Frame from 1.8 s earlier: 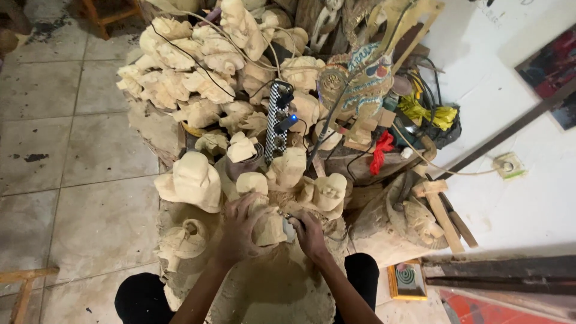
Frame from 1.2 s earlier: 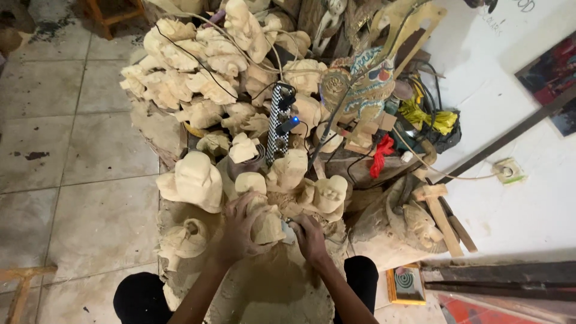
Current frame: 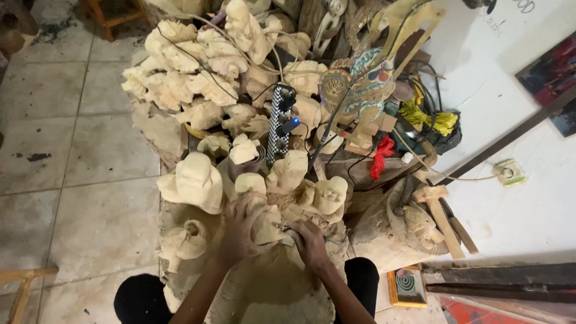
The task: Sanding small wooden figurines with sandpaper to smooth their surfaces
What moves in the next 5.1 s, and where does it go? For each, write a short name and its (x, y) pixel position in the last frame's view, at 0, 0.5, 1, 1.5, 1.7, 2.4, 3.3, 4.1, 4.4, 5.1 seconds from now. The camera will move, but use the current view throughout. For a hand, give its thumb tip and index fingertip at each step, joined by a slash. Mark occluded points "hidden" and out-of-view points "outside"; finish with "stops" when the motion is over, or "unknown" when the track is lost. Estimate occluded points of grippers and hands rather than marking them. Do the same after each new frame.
pale wooden figurine with flat oval base: (261, 214) (257, 214) (255, 209) (253, 208) (254, 207) (255, 210) (265, 206) (266, 201) (266, 200) (278, 198)
slim dark rotary sanding tool: (300, 235) (305, 236) (310, 239) (306, 237) (309, 235) (310, 227) (289, 233) (287, 229) (287, 231) (307, 216)
left hand: (279, 246)/(271, 207) (282, 240)/(269, 204) (280, 236)/(263, 196) (279, 235)/(260, 196) (280, 236)/(261, 197) (271, 242)/(262, 196) (265, 207)/(258, 183) (284, 232)/(248, 182) (280, 219)/(256, 198) (284, 215)/(274, 174)
right hand: (289, 230)/(289, 229) (292, 233)/(292, 228) (296, 231)/(298, 232) (293, 230)/(294, 232) (297, 226)/(297, 228) (304, 220)/(301, 217) (288, 226)/(281, 223) (286, 220)/(283, 223) (284, 221)/(280, 223) (292, 207)/(296, 206)

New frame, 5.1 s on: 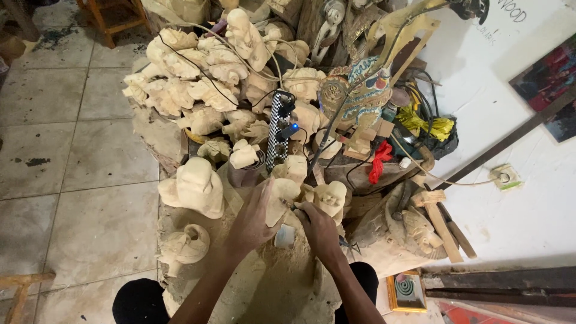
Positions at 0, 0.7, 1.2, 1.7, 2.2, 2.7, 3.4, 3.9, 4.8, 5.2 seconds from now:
pale wooden figurine with flat oval base: (279, 201) (280, 201) (277, 202) (276, 202) (274, 206) (274, 205) (278, 208) stops
slim dark rotary sanding tool: (308, 218) (302, 227) (310, 217) (310, 213) (301, 226) (302, 224) (303, 221) (302, 211) (303, 206) (309, 203)
left hand: (285, 218)/(275, 177) (283, 219)/(269, 179) (282, 220)/(268, 180) (280, 220)/(266, 181) (281, 222)/(263, 186) (282, 221)/(259, 184) (286, 224)/(263, 186) (286, 226)/(268, 189) (286, 227)/(265, 189) (286, 226)/(263, 190)
right hand: (293, 210)/(296, 208) (290, 222)/(292, 224) (297, 210)/(299, 210) (296, 208)/(298, 209) (286, 221)/(291, 221) (286, 219)/(290, 218) (287, 213)/(288, 212) (288, 206)/(287, 196) (292, 201)/(291, 195) (301, 196)/(300, 193)

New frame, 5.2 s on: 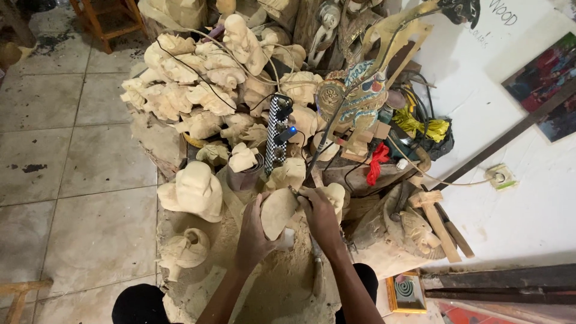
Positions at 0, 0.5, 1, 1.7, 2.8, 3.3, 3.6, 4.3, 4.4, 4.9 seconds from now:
pale wooden figurine with flat oval base: (277, 213) (276, 212) (276, 212) (273, 208) stops
left hand: (286, 228)/(263, 194) (286, 229)/(260, 194) (285, 229)/(262, 192) (281, 227)/(261, 192) (274, 221)/(259, 188) stops
right hand: (300, 199)/(300, 195) (301, 199)/(300, 190) (300, 202)/(301, 200) (302, 203)/(304, 199) (304, 205)/(305, 204) (302, 208)/(302, 204) (302, 207)/(302, 206) (300, 200)/(300, 198) (304, 195)/(305, 193) (292, 207)/(292, 205)

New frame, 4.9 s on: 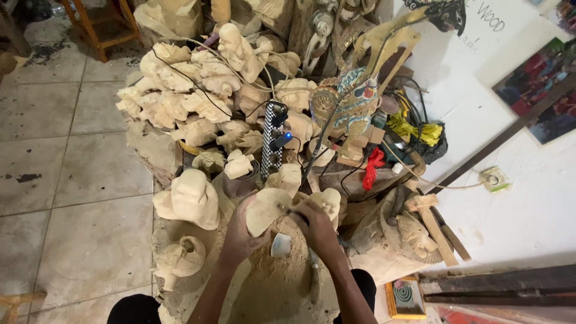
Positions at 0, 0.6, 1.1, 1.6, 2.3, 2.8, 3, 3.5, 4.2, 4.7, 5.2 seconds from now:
slim dark rotary sanding tool: (304, 220) (298, 225) (293, 237) (293, 239) (304, 226) (307, 214) (304, 208) (297, 206) (298, 212) (292, 229) (300, 224)
right hand: (288, 213)/(288, 211) (284, 221)/(283, 215) (276, 235)/(276, 234) (274, 235)/(276, 231) (289, 222)/(290, 220) (291, 209)/(293, 206) (295, 201)/(297, 204) (287, 200)/(290, 203) (287, 205)/(289, 209) (277, 226)/(278, 223) (286, 219)/(285, 214)

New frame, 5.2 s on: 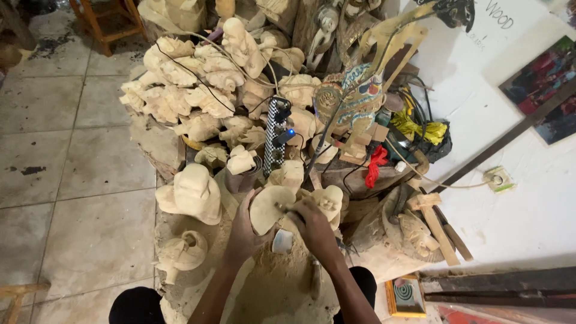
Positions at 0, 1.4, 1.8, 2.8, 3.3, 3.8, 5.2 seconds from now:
slim dark rotary sanding tool: (301, 220) (295, 230) (304, 225) (310, 202) (297, 203) (291, 211) (294, 224)
right hand: (287, 215)/(286, 210) (281, 226)/(282, 226) (290, 221)/(290, 219) (299, 195)/(301, 191) (282, 196)/(286, 196) (269, 203)/(272, 204) (277, 220)/(279, 216)

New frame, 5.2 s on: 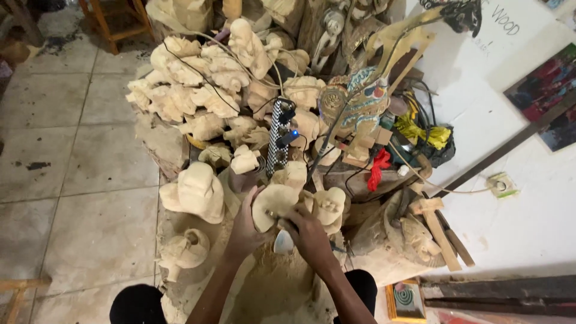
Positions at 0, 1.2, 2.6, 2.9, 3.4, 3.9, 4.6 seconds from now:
pale wooden figurine with flat oval base: (273, 207) (272, 206) (270, 202) (271, 200) (268, 201) (266, 207) (261, 208)
slim dark rotary sanding tool: (297, 226) (299, 222) (321, 204) (317, 209) (312, 213) (310, 220) (310, 219)
left hand: (281, 223)/(258, 187) (278, 223)/(262, 186) (275, 221)/(260, 186) (274, 213)/(262, 185) (270, 202)/(259, 177) (268, 208)/(260, 191) (260, 207)/(253, 191)
right hand: (280, 222)/(282, 218) (282, 220)/(284, 218) (311, 196)/(308, 189) (309, 202)/(306, 204) (298, 207)/(298, 203) (292, 213)/(292, 208) (291, 211)/(294, 209)

